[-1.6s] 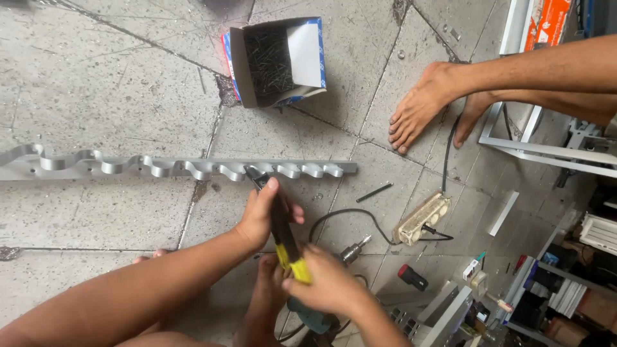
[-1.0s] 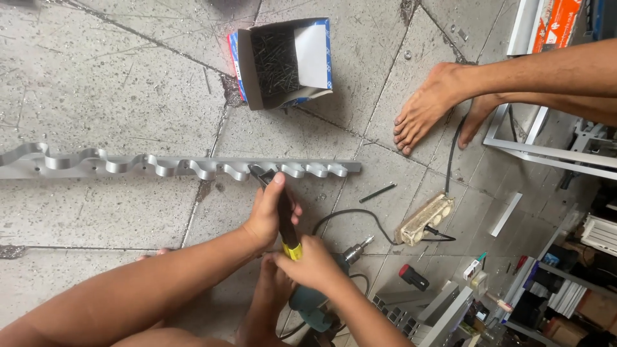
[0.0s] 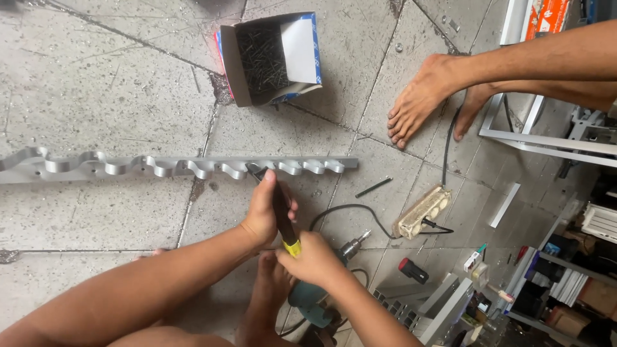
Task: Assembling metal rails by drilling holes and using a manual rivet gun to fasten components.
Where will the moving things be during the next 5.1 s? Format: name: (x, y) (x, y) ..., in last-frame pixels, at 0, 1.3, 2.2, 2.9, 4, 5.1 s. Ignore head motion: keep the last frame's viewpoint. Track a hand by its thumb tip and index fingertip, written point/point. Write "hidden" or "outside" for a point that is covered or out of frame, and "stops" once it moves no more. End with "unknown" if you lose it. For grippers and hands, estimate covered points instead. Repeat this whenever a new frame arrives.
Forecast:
black rivet gun with yellow grips: (281, 210) (319, 209) (258, 269) (241, 282) (275, 302) (270, 303)
small silver blind rivet: hidden hidden hidden hidden (277, 59) (254, 262)
left hand: (270, 166)/(287, 201) (342, 204)/(334, 227) (271, 301)/(266, 276) (244, 319)/(231, 289) (264, 346)/(256, 312) outside/(252, 309)
right hand: (276, 255)/(287, 254) (294, 266)/(298, 258) (329, 221)/(315, 184) (275, 58)/(271, 56) (292, 68)/(283, 56) (262, 272)/(234, 254)

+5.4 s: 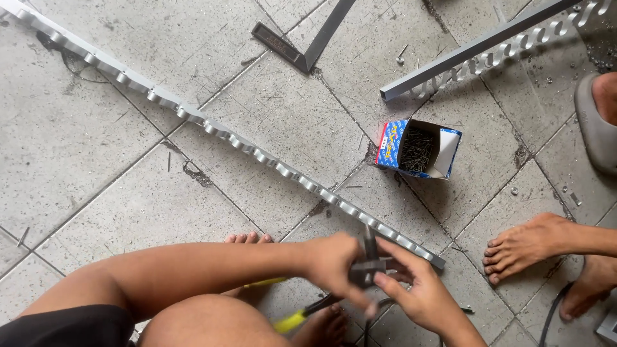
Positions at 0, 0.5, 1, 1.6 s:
black rivet gun with yellow grips: (355, 278) (372, 248) (370, 254) (378, 248)
left hand: (367, 312)/(360, 285) (394, 233)/(385, 236) (380, 225)/(370, 242) (384, 220)/(372, 242)
right hand: (381, 278)/(373, 240) (350, 300)/(342, 276) (355, 303)/(355, 298) (377, 302)/(374, 297)

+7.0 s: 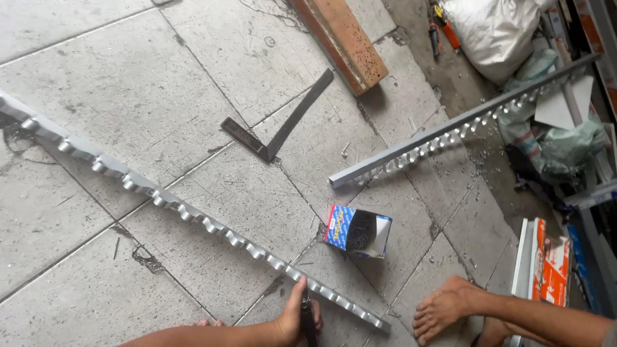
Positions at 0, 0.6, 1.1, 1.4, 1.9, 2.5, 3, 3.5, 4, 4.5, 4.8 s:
black rivet gun with yellow grips: (308, 320) (313, 322) (311, 335) (298, 310) (288, 320) (304, 310) (312, 345) outside (309, 346) outside outside
left hand: (298, 275)/(315, 318) (298, 269)/(316, 311) (299, 273)/(313, 312) (283, 259)/(300, 301) (282, 261)/(298, 301) (297, 260)/(309, 300) (329, 313)/(323, 328) (325, 314)/(318, 336) (325, 315)/(318, 333) (325, 328)/(315, 342) (331, 319)/(327, 339)
right hand: (436, 308)/(422, 321) (415, 332)/outside outside outside outside/(309, 346) outside outside outside outside outside outside

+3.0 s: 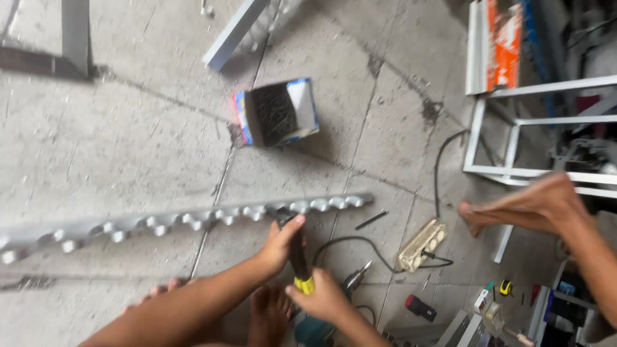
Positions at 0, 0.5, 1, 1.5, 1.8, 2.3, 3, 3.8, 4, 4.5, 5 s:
black rivet gun with yellow grips: (295, 251) (300, 260) (293, 251) (306, 264) (304, 260) (307, 261) (308, 254) (329, 273) (317, 267) (222, 313) (268, 310)
left hand: (299, 218)/(300, 229) (295, 222)/(299, 238) (295, 224)/(296, 239) (300, 235)/(297, 248) (302, 226)/(306, 241) (309, 236)/(307, 249) (312, 225)/(314, 238) (337, 282)/(318, 268) (316, 296)/(308, 268) (226, 316)/(209, 309) (250, 311)/(245, 294)
right hand: (293, 290)/(300, 287) (303, 316)/(301, 305) (279, 295)/(291, 295) (330, 326)/(322, 310) (292, 310)/(297, 308) (312, 322)/(306, 309) (295, 293)/(308, 296) outside/(333, 333) outside/(324, 312) (282, 130)/(270, 120) (276, 99)/(265, 90)

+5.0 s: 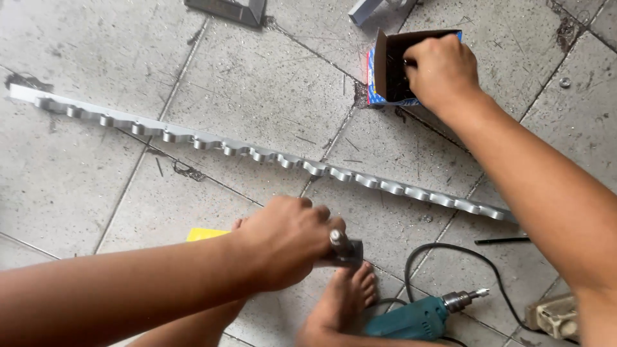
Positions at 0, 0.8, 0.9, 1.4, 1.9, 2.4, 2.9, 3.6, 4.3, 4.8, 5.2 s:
black rivet gun with yellow grips: (339, 253) (356, 246) (356, 245) (342, 242) (343, 239) (414, 152) (423, 259) (389, 252) (389, 249) (407, 264) (401, 263)
aluminium rail with wavy strip: (265, 155) (265, 155) (265, 155) (265, 155) (265, 155) (265, 155) (265, 155) (306, 174) (355, 187) stops
small silver blind rivet: hidden (376, 224) (369, 225) (363, 217) (365, 211) (359, 92) (390, 193) hidden hidden hidden hidden
left hand: (323, 243)/(325, 229) (337, 239)/(324, 231) (330, 239)/(318, 230) (303, 256)/(320, 223) (301, 259)/(324, 224) (457, 159)/(432, 149) (313, 199)/(334, 156) (344, 192)/(343, 177) (333, 283)/(335, 263) (344, 260)/(353, 239) (379, 267)/(378, 249)
right hand: (418, 68)/(409, 58) (372, 233)/(361, 191) (367, 232)/(355, 190) (356, 227)/(348, 185) (361, 223)/(353, 184) (380, 272)/(381, 199) (359, 287)/(361, 269) (399, 291)/(378, 278) (381, 288)/(391, 277) (411, 297)/(391, 288) (383, 299)/(394, 307)

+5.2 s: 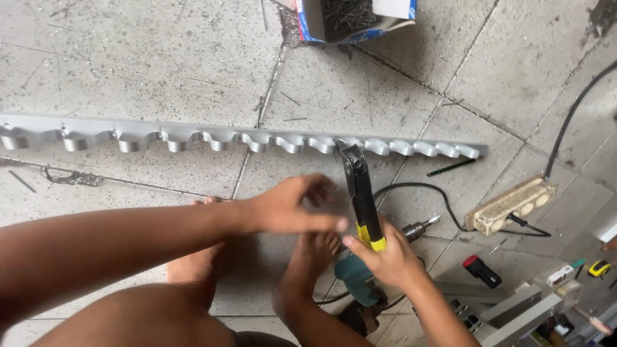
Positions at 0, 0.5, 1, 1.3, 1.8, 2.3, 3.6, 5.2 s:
black rivet gun with yellow grips: (360, 196) (353, 182) (351, 191) (352, 184) (359, 190) (354, 181) (345, 177) (235, 50)
aluminium rail with wavy strip: (245, 139) (245, 139) (245, 139) (245, 139) (245, 139) (245, 139) (317, 134) (314, 127)
teal electric drill: (362, 269) (362, 269) (362, 269) (362, 269) (362, 269) (362, 269) (362, 269) (379, 236)
left hand: (342, 223)/(335, 193) (365, 141)/(372, 184) (360, 140)/(368, 184) (359, 135)/(369, 180) (357, 133)/(370, 178) (361, 133)/(372, 180) (364, 128)/(375, 169) (234, 193)/(223, 196)
right hand: (349, 238)/(359, 239) (343, 229)/(356, 230) (327, 238)/(347, 224) (337, 219)/(347, 224) (352, 246)/(358, 232) (338, 219)/(349, 223) (336, 210)/(343, 220) (359, 278)/(390, 253)

